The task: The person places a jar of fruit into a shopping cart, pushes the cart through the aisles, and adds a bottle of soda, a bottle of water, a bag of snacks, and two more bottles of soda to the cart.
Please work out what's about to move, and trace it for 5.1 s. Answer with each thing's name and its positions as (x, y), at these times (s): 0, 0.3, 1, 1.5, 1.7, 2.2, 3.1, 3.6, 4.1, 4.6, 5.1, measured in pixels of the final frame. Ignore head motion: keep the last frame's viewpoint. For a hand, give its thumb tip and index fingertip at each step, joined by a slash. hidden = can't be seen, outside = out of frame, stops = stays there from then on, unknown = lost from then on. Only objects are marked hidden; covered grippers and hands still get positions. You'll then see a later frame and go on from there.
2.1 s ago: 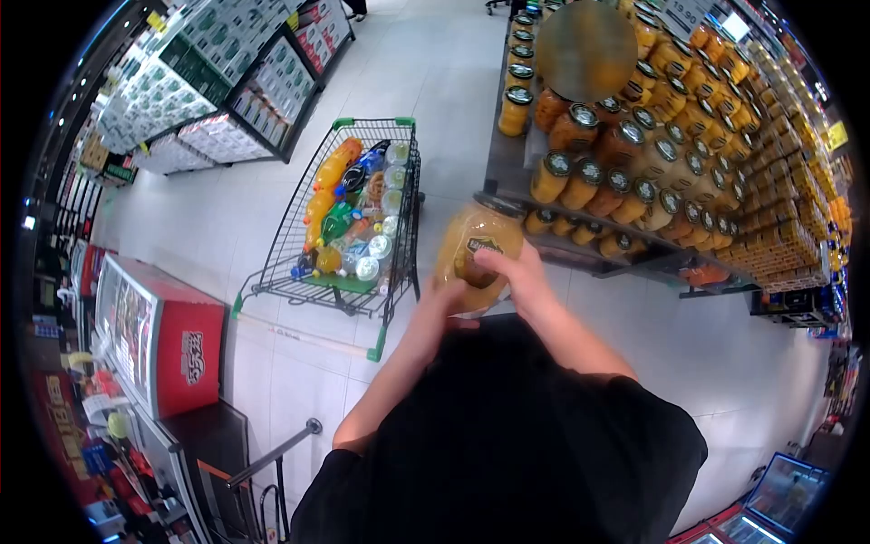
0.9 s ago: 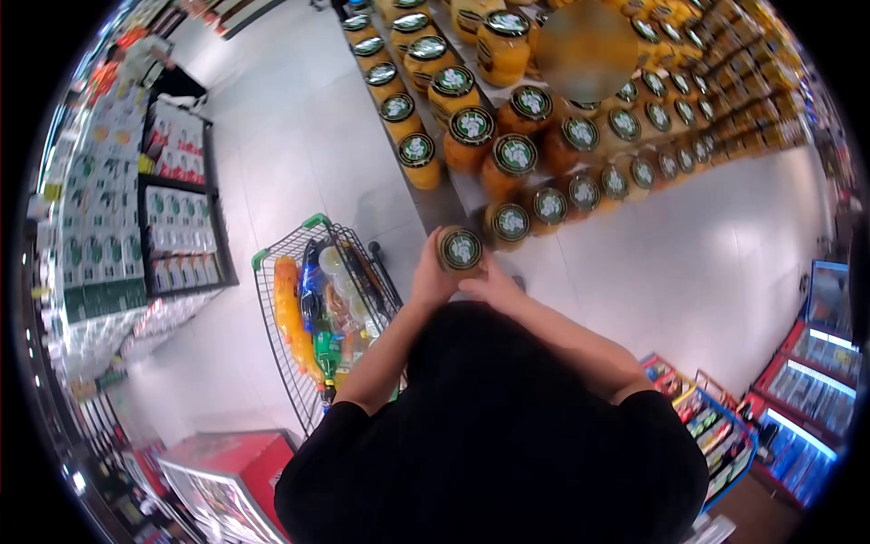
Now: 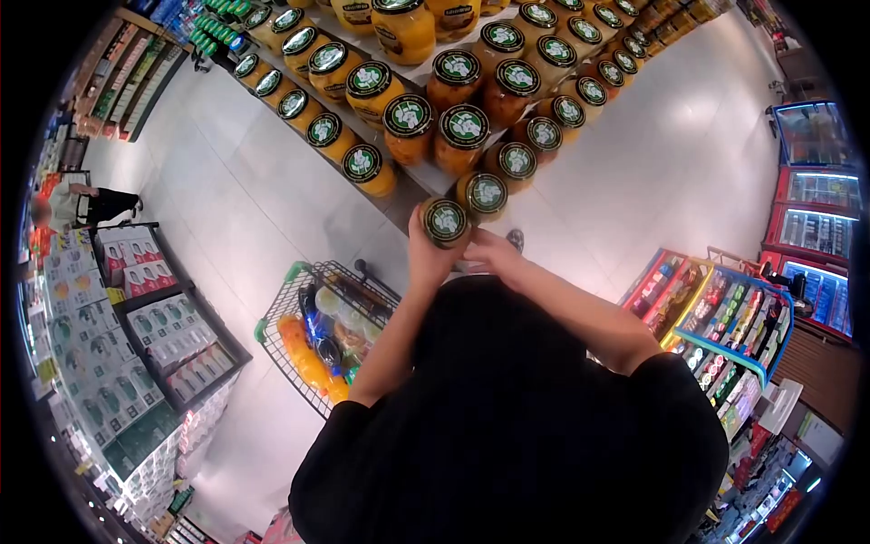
glass jar of yellow fruit: (444, 226) (446, 226) (413, 214) stops
wire shopping cart with green trim: (326, 333) (326, 333) (326, 333) (326, 333) (326, 333) (326, 333) (404, 435) (397, 426) (407, 422) (418, 451) (443, 446)
left hand: (469, 228)/(418, 202) (467, 230)/(419, 202) (433, 228)/(402, 207) (434, 248)/(388, 233) (415, 333)/(395, 327) (481, 424)/(459, 429) (456, 478)/(433, 483) (434, 502)/(424, 502) (422, 513)/(419, 513) (419, 516)/(414, 516) (446, 520)/(439, 521)
right hand: (467, 249)/(460, 226) (465, 250)/(458, 229) (436, 242)/(429, 216) (441, 259)/(434, 241) (479, 309)/(474, 309) (504, 358)/(503, 360) (515, 430)/(510, 419) (510, 450)/(497, 438) (492, 463)/(467, 458) (467, 460)/(452, 452) (488, 455)/(485, 452)

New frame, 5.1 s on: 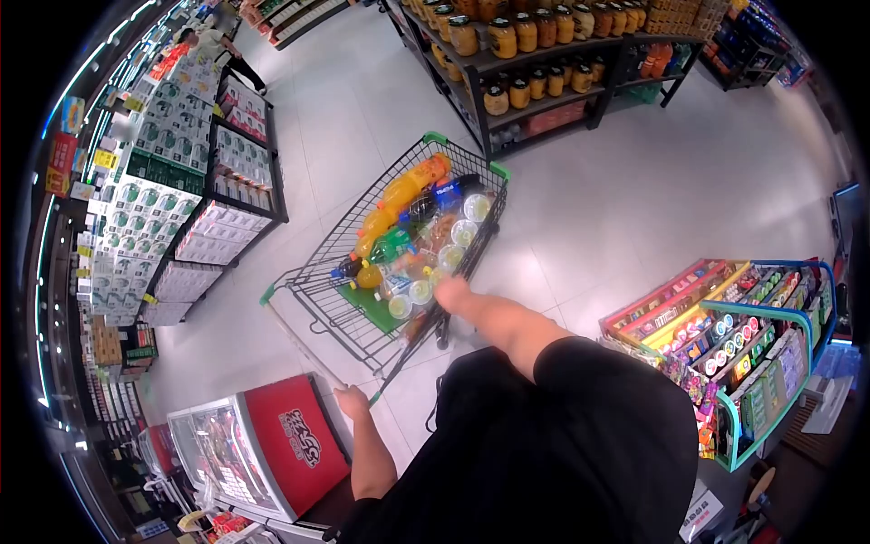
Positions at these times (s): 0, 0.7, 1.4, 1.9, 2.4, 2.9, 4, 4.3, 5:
wire shopping cart with green trim: (405, 248) (460, 229) (533, 174) (594, 147) (658, 126) (678, 116) (739, 110) (749, 105) (757, 94)
left hand: (352, 384)/(344, 385) (369, 352)/(371, 358) (440, 257)/(439, 261) (526, 228)/(520, 252) (551, 131)/(543, 103) (596, 83)/(602, 77) (678, 75)/(684, 75) (696, 71)/(699, 71) (718, 63)/(720, 64)
right hand: (447, 295)/(445, 295) (487, 291)/(487, 290) (535, 268)/(553, 260) (566, 227)/(571, 236) (630, 202)/(654, 199) (642, 194)/(655, 179) (735, 170)/(736, 169) (750, 158)/(752, 157) (764, 144)/(765, 141)

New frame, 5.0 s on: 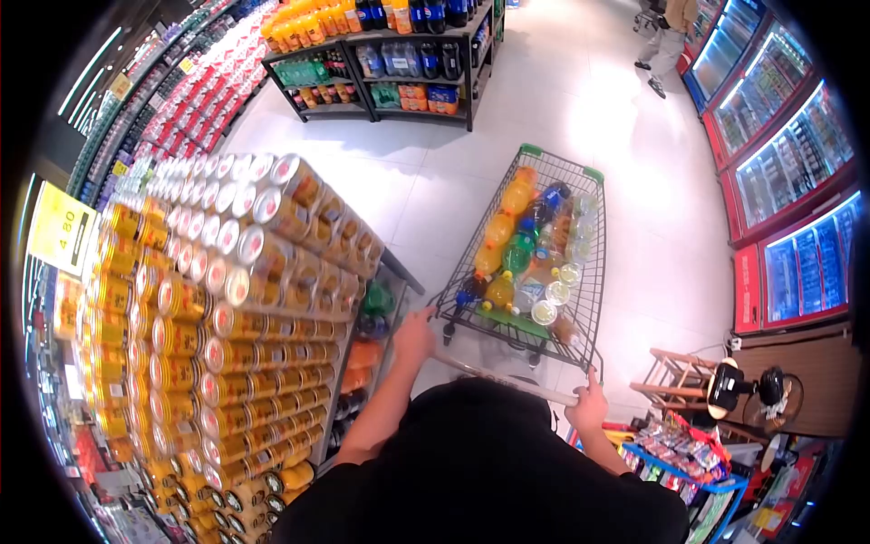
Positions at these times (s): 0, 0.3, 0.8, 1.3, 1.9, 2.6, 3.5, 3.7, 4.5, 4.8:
wire shopping cart with green trim: (527, 258) (549, 185) (557, 103) (537, 59) (533, 29) (536, 18) stops
large Pepsi bottle: (545, 209) (545, 209) (545, 209) (545, 209) (545, 209) (545, 209) (575, 95) (565, 60) outside outside
left hand: (424, 326)/(431, 307) (444, 268)/(452, 249) (487, 166)/(482, 166) (506, 117)/(504, 109) (436, 125)/(435, 127) (424, 101)/(422, 105) (435, 78)/(432, 84) (445, 68)/(446, 73) outside outside
right hand: (575, 400)/(576, 391) (596, 334)/(599, 328) (561, 198)/(563, 182) (564, 129)/(567, 126) (498, 69)/(510, 81) (508, 70)/(515, 81) (560, 109)/(562, 111) (559, 69)/(560, 71) outside outside

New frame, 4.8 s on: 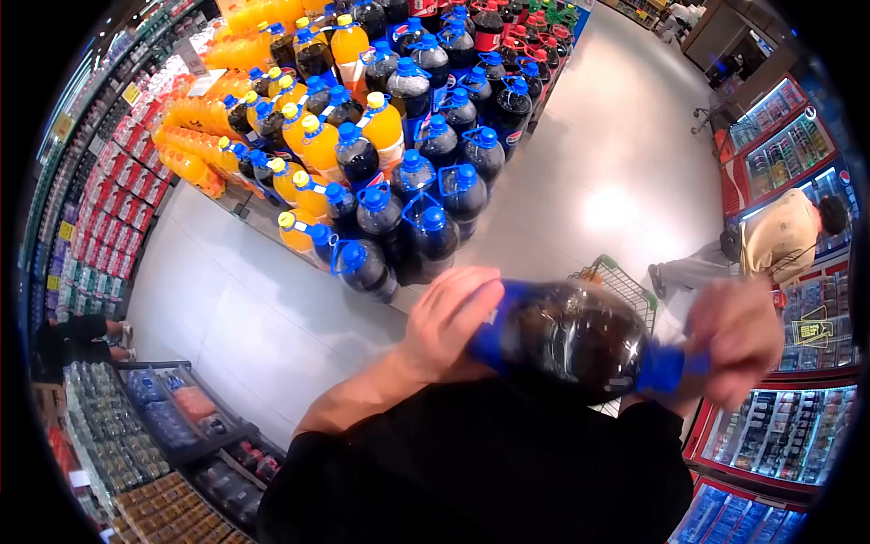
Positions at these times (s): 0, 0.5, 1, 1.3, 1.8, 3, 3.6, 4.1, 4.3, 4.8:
wire shopping cart with green trim: (614, 288) (614, 288) (614, 288) (614, 288) (614, 288) (614, 288) (614, 288) (614, 288) (614, 288) (590, 493)
large Pepsi bottle: (564, 340) (433, 268) (440, 286) (466, 282) (563, 224) (501, 157) (493, 146) (475, 144) stops
left hand: (507, 335)/(507, 286) (399, 347)/(421, 292) (313, 338)/(390, 284) (458, 370)/(445, 282) (540, 283)/(520, 222) (547, 224)/(535, 214) (545, 247)/(535, 235) (481, 379)/(485, 362) (476, 452)/(488, 435) (485, 515)/(510, 497)
right hand: (697, 409)/(709, 355) (434, 267)/(409, 218) (457, 225)/(359, 240) (473, 260)/(455, 235) (552, 222)/(578, 177) (503, 181)/(511, 161) (493, 175)/(502, 154) (550, 341)/(558, 331) (573, 410)/(584, 403) (558, 477)/(548, 480)

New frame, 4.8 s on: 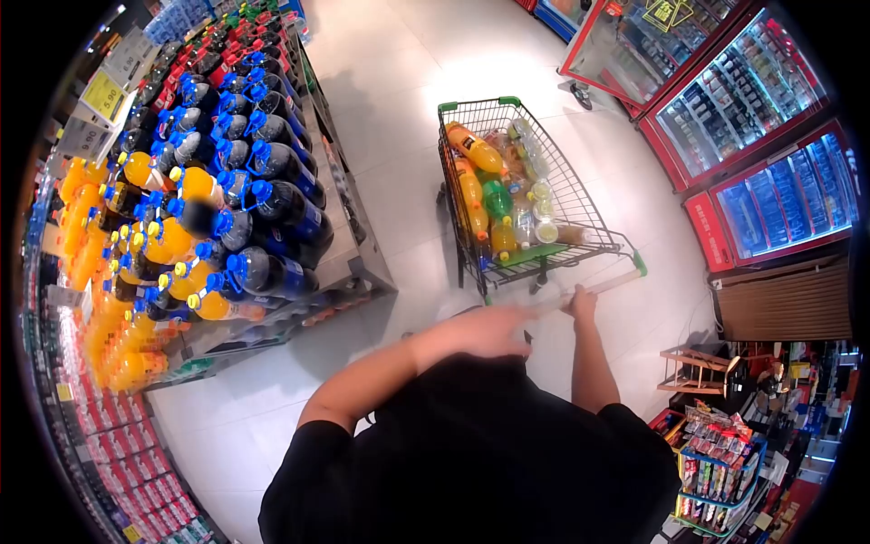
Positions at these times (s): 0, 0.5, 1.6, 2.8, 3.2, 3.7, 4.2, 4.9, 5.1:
wire shopping cart with green trim: (514, 194) (530, 198) (512, 188) (404, 53) (389, 27) (367, 7) outside outside outside
left hand: (527, 347)/(534, 315) (495, 310)/(484, 305) (496, 321)/(492, 322) (397, 131)/(391, 131) (367, 89)/(357, 82) (347, 54)/(338, 53) (335, 26)/(330, 27) (335, 2)/(330, 4) outside
right hand: (579, 278)/(577, 290) (575, 295)/(584, 281) (611, 261)/(605, 252) (504, 98)/(502, 94) (468, 61)/(467, 57) (436, 31)/(436, 29) (415, 8)/(416, 7) outside outside

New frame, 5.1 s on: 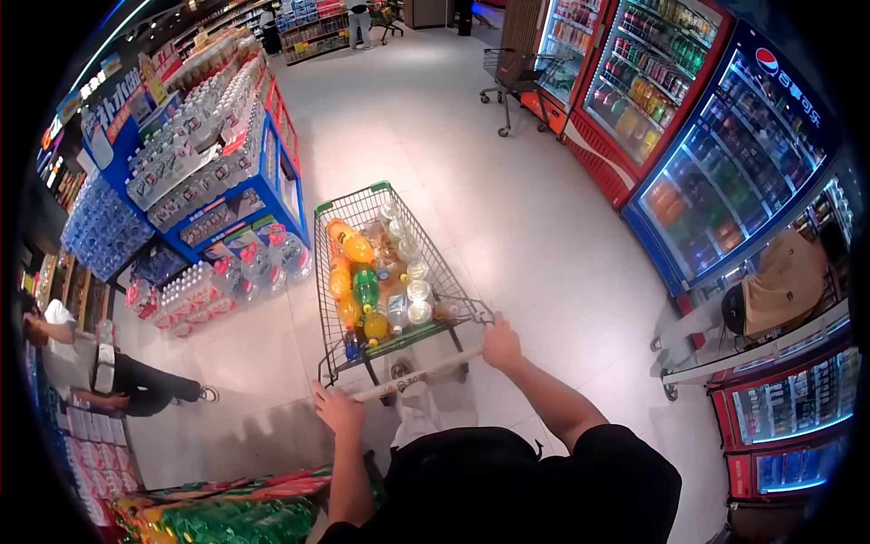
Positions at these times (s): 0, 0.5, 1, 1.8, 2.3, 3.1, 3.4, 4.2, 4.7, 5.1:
wire shopping cart with green trim: (381, 282) (369, 207) (361, 151) (349, 111) (342, 98) (332, 88) (327, 76) stops
clear water bottle with white cap: (396, 309) (396, 309) (396, 309) (396, 309) (396, 309) (396, 309) (396, 309) (346, 106) (317, 62) (317, 47)
left hand: (353, 398)/(341, 393) (334, 295)/(320, 293) (323, 212)/(313, 212) (315, 134)/(310, 138) (311, 116)/(308, 121) (306, 107)/(305, 110) (306, 96)/(304, 98) (293, 111)/(291, 116) (298, 81)/(292, 84) (310, 43)/(316, 49)
right hand: (488, 338)/(488, 331) (463, 256)/(464, 250) (434, 178)/(435, 174) (405, 118)/(406, 115) (392, 102)/(392, 100) (366, 83)/(371, 85) (344, 112)/(349, 115) (344, 110)/(355, 116) (323, 56)/(330, 56) (315, 41)/(314, 47)

